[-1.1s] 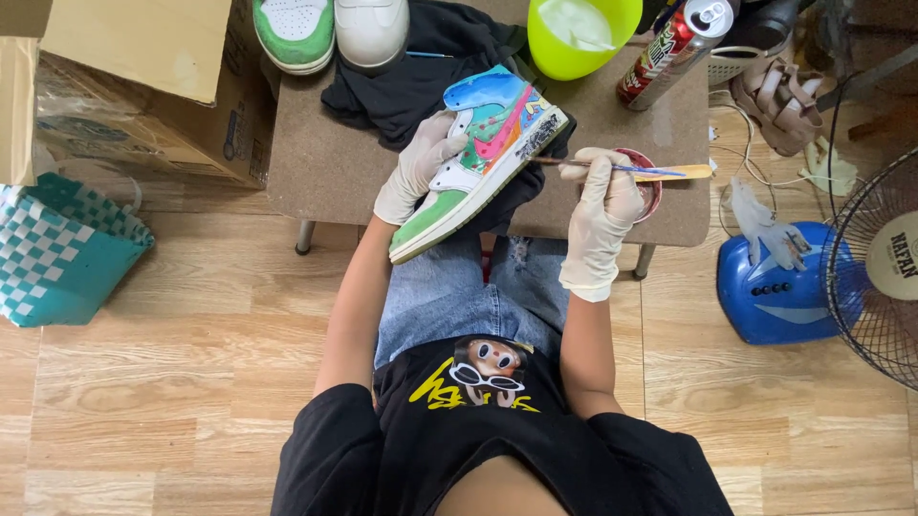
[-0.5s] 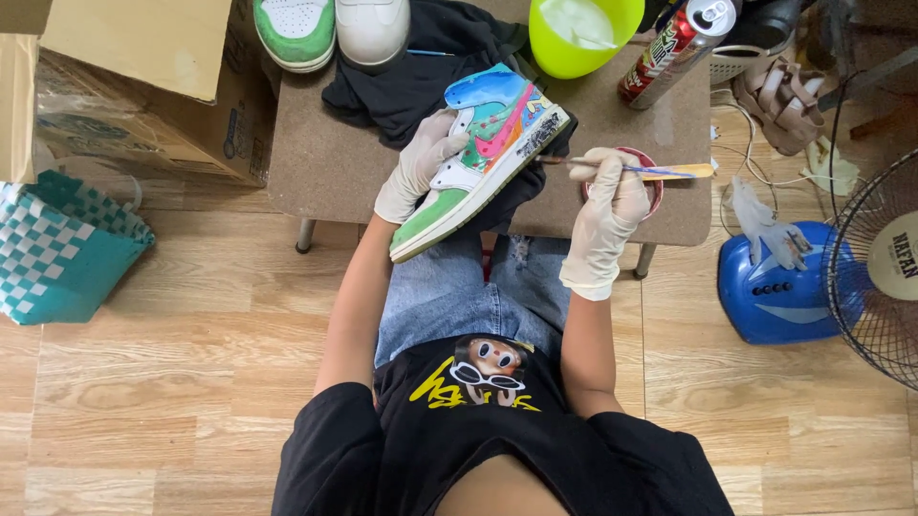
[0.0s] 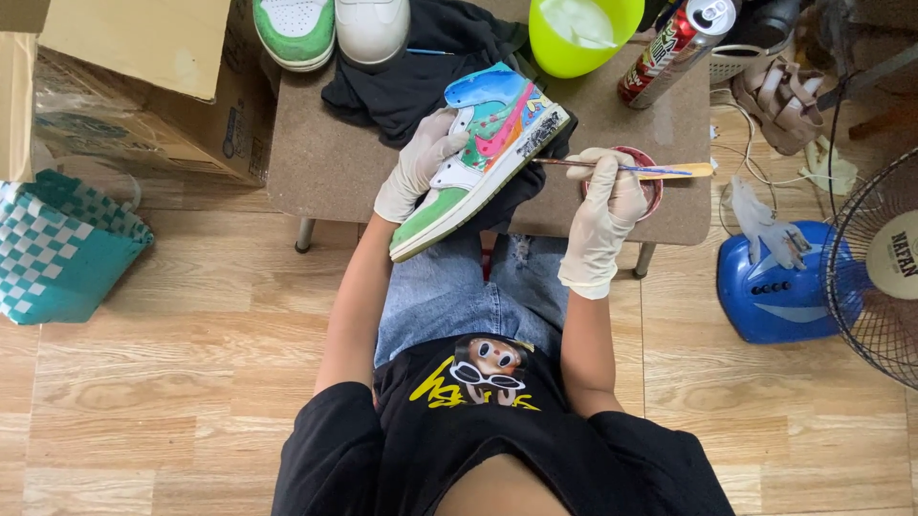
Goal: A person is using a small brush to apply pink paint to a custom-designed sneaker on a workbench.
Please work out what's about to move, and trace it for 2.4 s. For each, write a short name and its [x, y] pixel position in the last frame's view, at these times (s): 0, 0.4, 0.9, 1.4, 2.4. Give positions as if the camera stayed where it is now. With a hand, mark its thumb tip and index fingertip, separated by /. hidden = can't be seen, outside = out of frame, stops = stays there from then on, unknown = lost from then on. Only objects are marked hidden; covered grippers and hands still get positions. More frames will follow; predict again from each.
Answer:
thin paintbrush with blue handle: [608, 166] [604, 171] [701, 178] [697, 182] [662, 176]
right hand: [608, 154]/[580, 158] [605, 156]/[577, 158] [707, 165]/[671, 167] [701, 175]/[674, 191] [660, 168]/[647, 179]

